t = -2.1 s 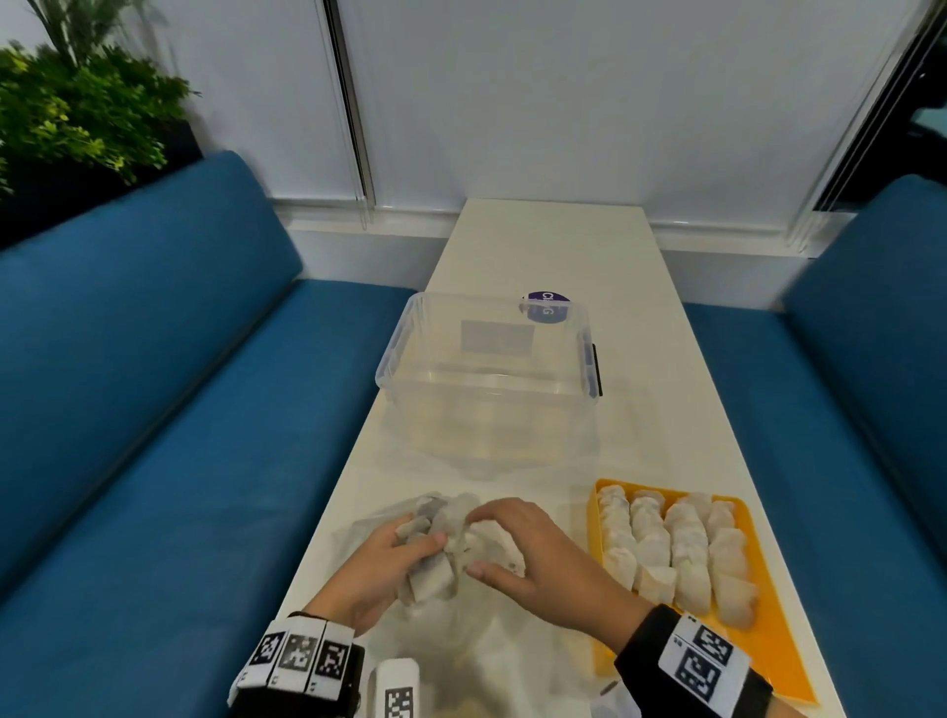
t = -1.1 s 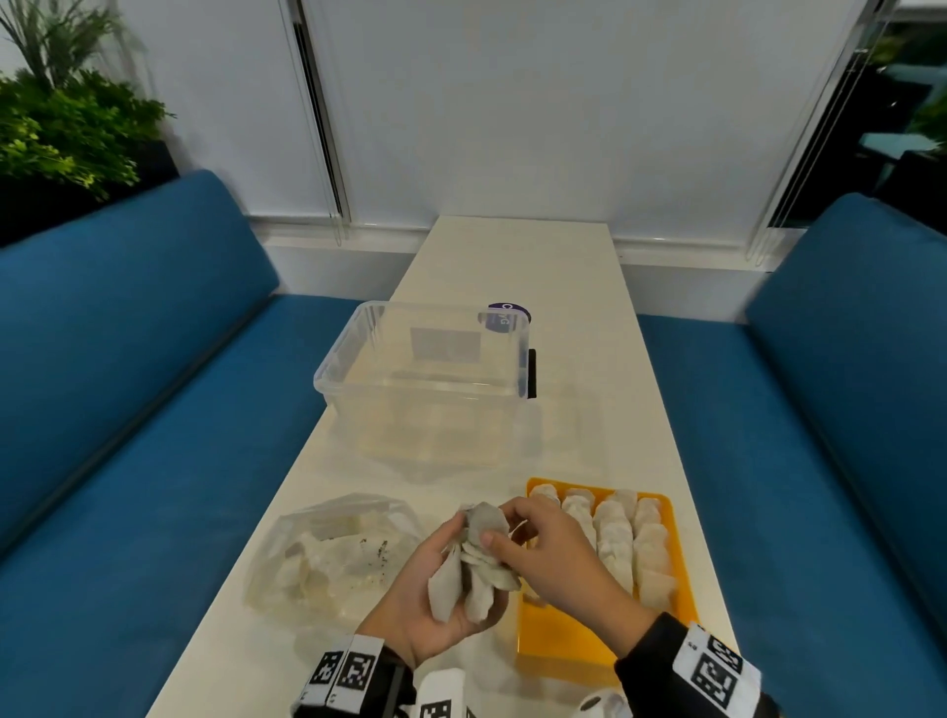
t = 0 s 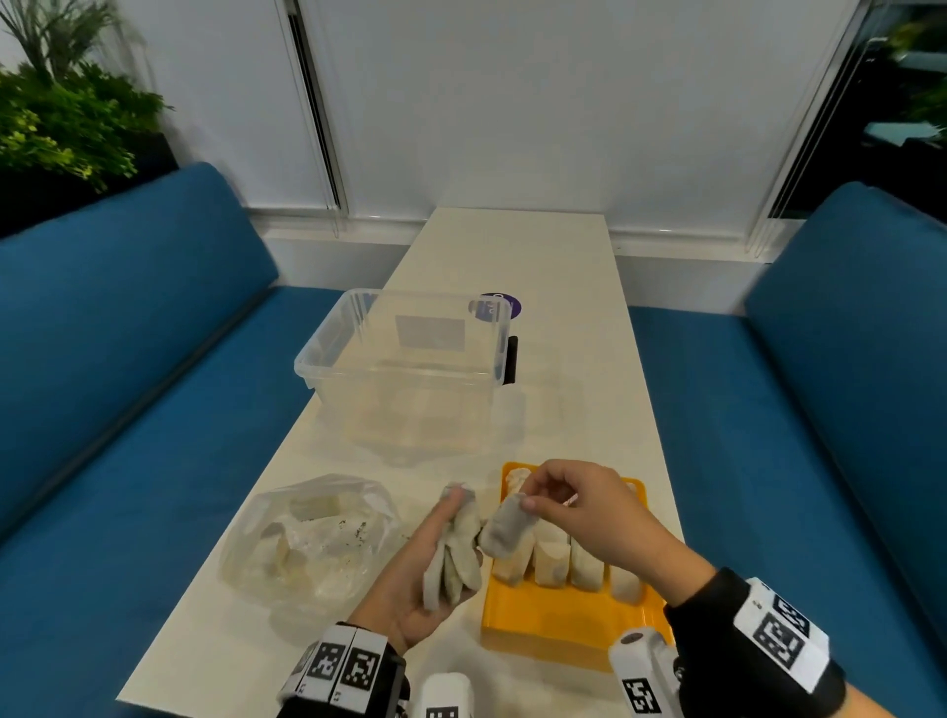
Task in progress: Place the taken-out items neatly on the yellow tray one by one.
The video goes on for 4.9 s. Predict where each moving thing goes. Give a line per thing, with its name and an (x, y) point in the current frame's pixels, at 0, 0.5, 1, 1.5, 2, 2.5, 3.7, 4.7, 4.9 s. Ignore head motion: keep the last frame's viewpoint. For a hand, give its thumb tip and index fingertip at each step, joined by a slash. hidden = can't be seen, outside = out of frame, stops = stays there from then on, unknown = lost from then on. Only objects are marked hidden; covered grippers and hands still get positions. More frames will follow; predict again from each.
bunch of white tea bags: (453, 554) (423, 544) (412, 540) (409, 543) (420, 539) (426, 533) (424, 530) (436, 535) (448, 536)
white tea bag: (506, 526) (515, 540) (507, 565) (508, 575) stops
white tea bag: hidden hidden hidden hidden (447, 530) (480, 513) (547, 545) (545, 573) (545, 573)
left hand: (466, 488)/(489, 515) (437, 489)/(453, 513) (425, 493)/(446, 512) (414, 495)/(436, 516) (431, 489)/(456, 513) (435, 481)/(464, 498) (429, 477)/(454, 499) (442, 483)/(468, 505) (453, 485)/(482, 498)
right hand: (520, 493)/(518, 492) (522, 518)/(512, 518) (515, 553)/(511, 553) (515, 547)/(512, 544) (471, 523)/(473, 520) (468, 532)/(472, 508) (547, 515)/(537, 519) (511, 516)/(511, 510) (464, 527)/(464, 483)

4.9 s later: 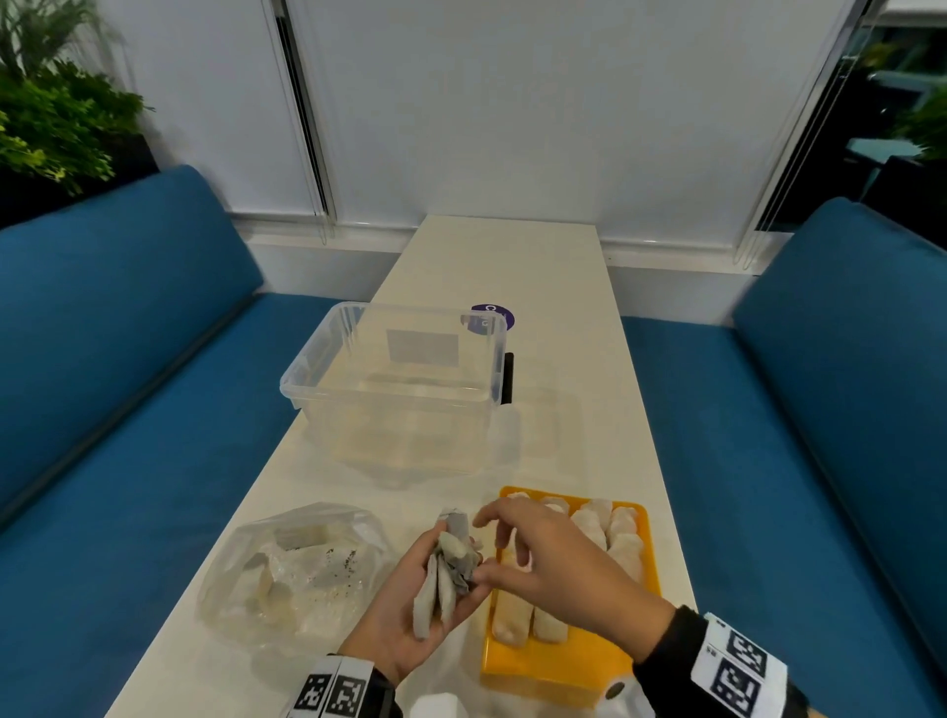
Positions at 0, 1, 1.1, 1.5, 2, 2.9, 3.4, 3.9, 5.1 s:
bunch of white tea bags: (445, 573) (447, 581) (449, 581) (453, 581) (451, 585) (437, 585) (453, 602) (459, 620) (439, 594)
white tea bag: hidden (501, 542) (505, 541) (509, 548) (545, 579) (588, 614) stops
white tea bag: hidden hidden hidden hidden hidden hidden (480, 529) (506, 547) (639, 619)
left hand: (450, 517)/(480, 530) (477, 534)/(483, 537) (485, 542)/(487, 537) (491, 539)/(486, 543) (482, 530)/(487, 544) (461, 528)/(468, 546) (493, 541)/(502, 539) (512, 561)/(524, 561) (467, 529)/(476, 542)
right hand: (464, 567)/(462, 517) (514, 515)/(510, 513) (517, 514)/(514, 511) (490, 564)/(497, 526) (531, 545)/(525, 540) (584, 578)/(582, 579) (528, 525)/(528, 524) (501, 518)/(492, 513) (628, 598)/(625, 598)

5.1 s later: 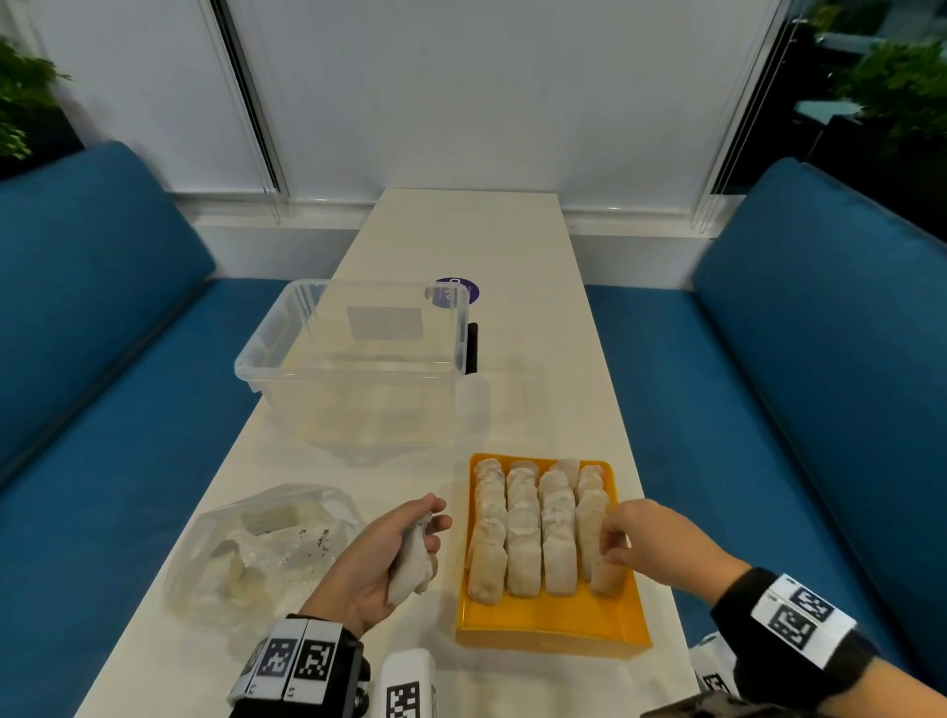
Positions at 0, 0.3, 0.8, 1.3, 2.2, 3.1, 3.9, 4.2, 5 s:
bunch of white tea bags: (411, 561) (415, 557) (425, 558) (439, 534) (413, 516) (403, 520) (399, 521) (394, 523) (400, 539)
white tea bag: hidden hidden hidden hidden (465, 483) (483, 543) (484, 552) (489, 578) (479, 586)
left hand: (437, 496)/(446, 508) (435, 491)/(449, 504) (435, 486)/(454, 508) (435, 487)/(470, 491) (448, 501)/(445, 486) (433, 499)/(436, 504) (431, 500)/(434, 505) (425, 501)/(429, 506) (414, 494)/(431, 505)
right hand: (596, 549)/(593, 549) (589, 524)/(582, 525) (440, 592)/(410, 553) (448, 519)/(434, 505) (487, 466)/(482, 465) (480, 516)/(478, 514) (487, 519)/(476, 519) (489, 537)/(480, 539) (428, 556)/(412, 516)

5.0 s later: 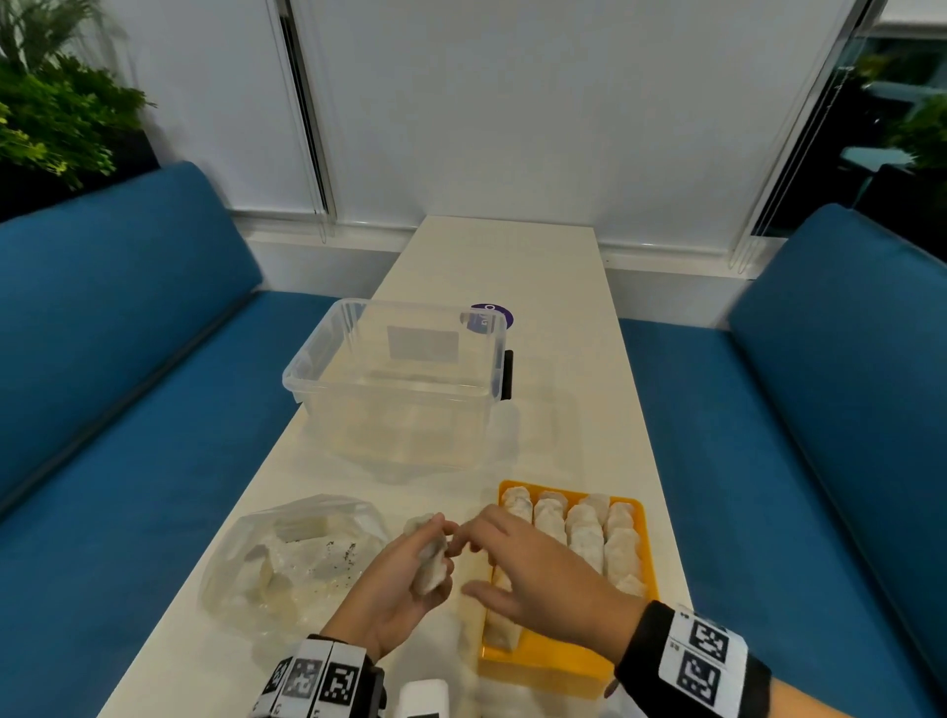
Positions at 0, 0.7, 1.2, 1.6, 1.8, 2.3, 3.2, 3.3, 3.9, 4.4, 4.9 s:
bunch of white tea bags: (429, 560) (445, 533) (457, 547) hidden hidden hidden hidden hidden hidden hidden hidden
white tea bag: hidden (489, 535) (509, 545) (547, 593) (543, 624) (544, 609) (546, 613) (546, 613) (546, 613) (546, 613) hidden
white tea bag: hidden hidden hidden (438, 541) (447, 537) (473, 558) (518, 569) (521, 566) (583, 640) (589, 625) hidden
left hand: (446, 515)/(462, 528) (493, 546)/(482, 531) (486, 546)/(490, 555) (457, 523)/(464, 537) (461, 535)/(464, 535) (469, 549)/(482, 555) (512, 549)/(496, 523) (513, 549)/(497, 525) (349, 558)/(382, 567) (271, 622)/(295, 610) (337, 572)/(351, 559)
right hand: (459, 579)/(445, 538) (494, 519)/(503, 515) (515, 515)/(509, 511) (546, 571)/(540, 572) (550, 602)/(546, 604) (537, 570)/(534, 559) (501, 547)/(496, 525) (505, 547)/(496, 527) (576, 620)/(577, 611) (583, 582)/(585, 585) (412, 599)/(358, 555)

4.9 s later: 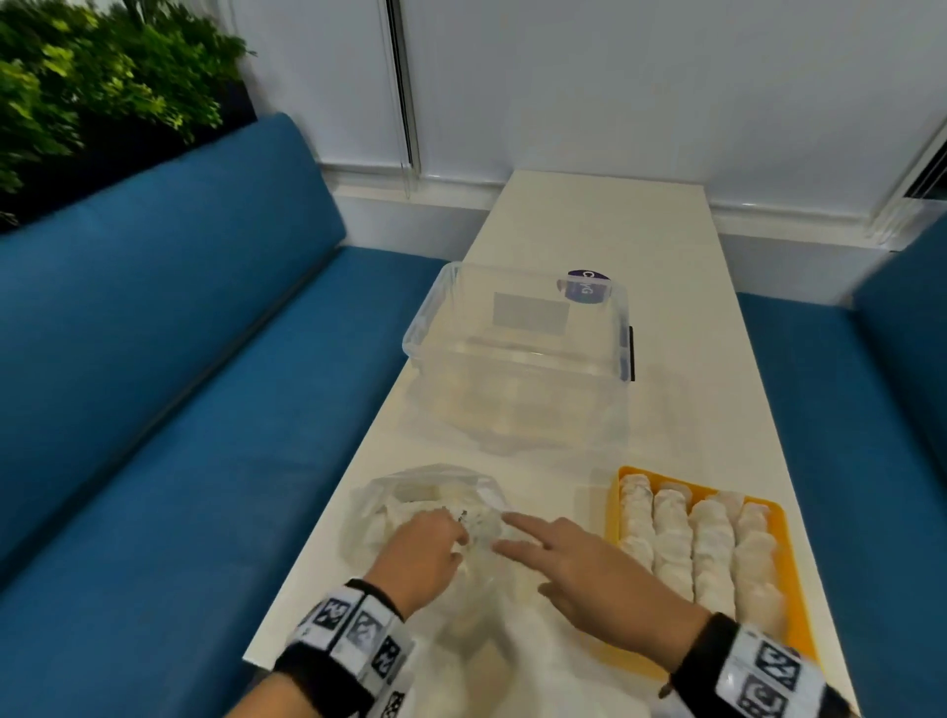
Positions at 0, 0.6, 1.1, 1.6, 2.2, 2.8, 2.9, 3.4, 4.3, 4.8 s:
small bunch of white tea bags: hidden hidden hidden hidden hidden hidden hidden hidden (506, 490) (622, 575)
left hand: (462, 541)/(472, 528) (422, 536)/(431, 500) (393, 539)/(401, 505) (405, 538)/(411, 489) (477, 558)/(452, 508) (460, 548)/(473, 513) (468, 557)/(460, 506) (464, 538)/(473, 523) (515, 475)/(521, 460) (635, 511)/(661, 539)
right hand: (545, 580)/(492, 531) (522, 625)/(518, 609) (497, 568)/(494, 576) (487, 549)/(483, 555) (493, 555)/(485, 561) (491, 552)/(484, 560) (492, 553)/(483, 558) (491, 547)/(485, 553) (518, 535)/(547, 500) (677, 535)/(658, 523)

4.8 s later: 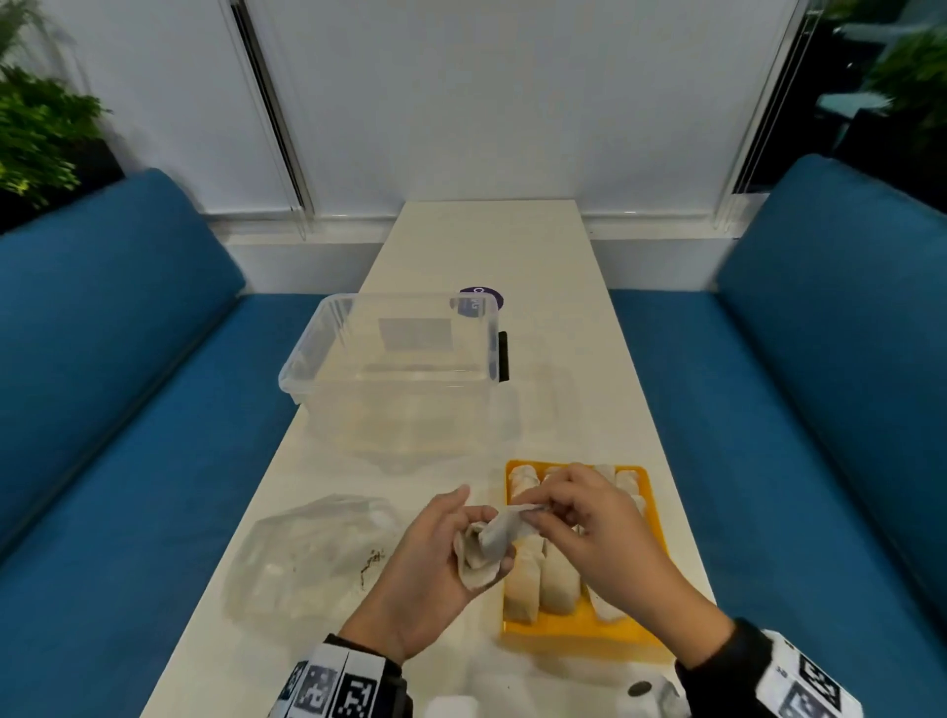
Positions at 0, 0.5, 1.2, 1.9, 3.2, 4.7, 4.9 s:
small bunch of white tea bags: (475, 557) (516, 580) (497, 553) (506, 543) (489, 535) (482, 562) (478, 567)
white tea bag: (506, 527) (574, 541) (646, 590) stops
white tea bag: hidden hidden hidden (532, 533) (561, 506) (571, 591) (571, 591)
left hand: (482, 495)/(508, 516) (547, 535)/(548, 561) (511, 535)/(518, 522) (512, 493)/(536, 514) (513, 522)/(518, 534) (499, 528)/(514, 523) (508, 520)/(512, 521)
right hand: (522, 509)/(503, 502) (584, 510)/(582, 506) (637, 559)/(634, 562) (534, 531)/(533, 524) (567, 488)/(560, 487) (524, 499)/(526, 508) (502, 540)/(509, 503)

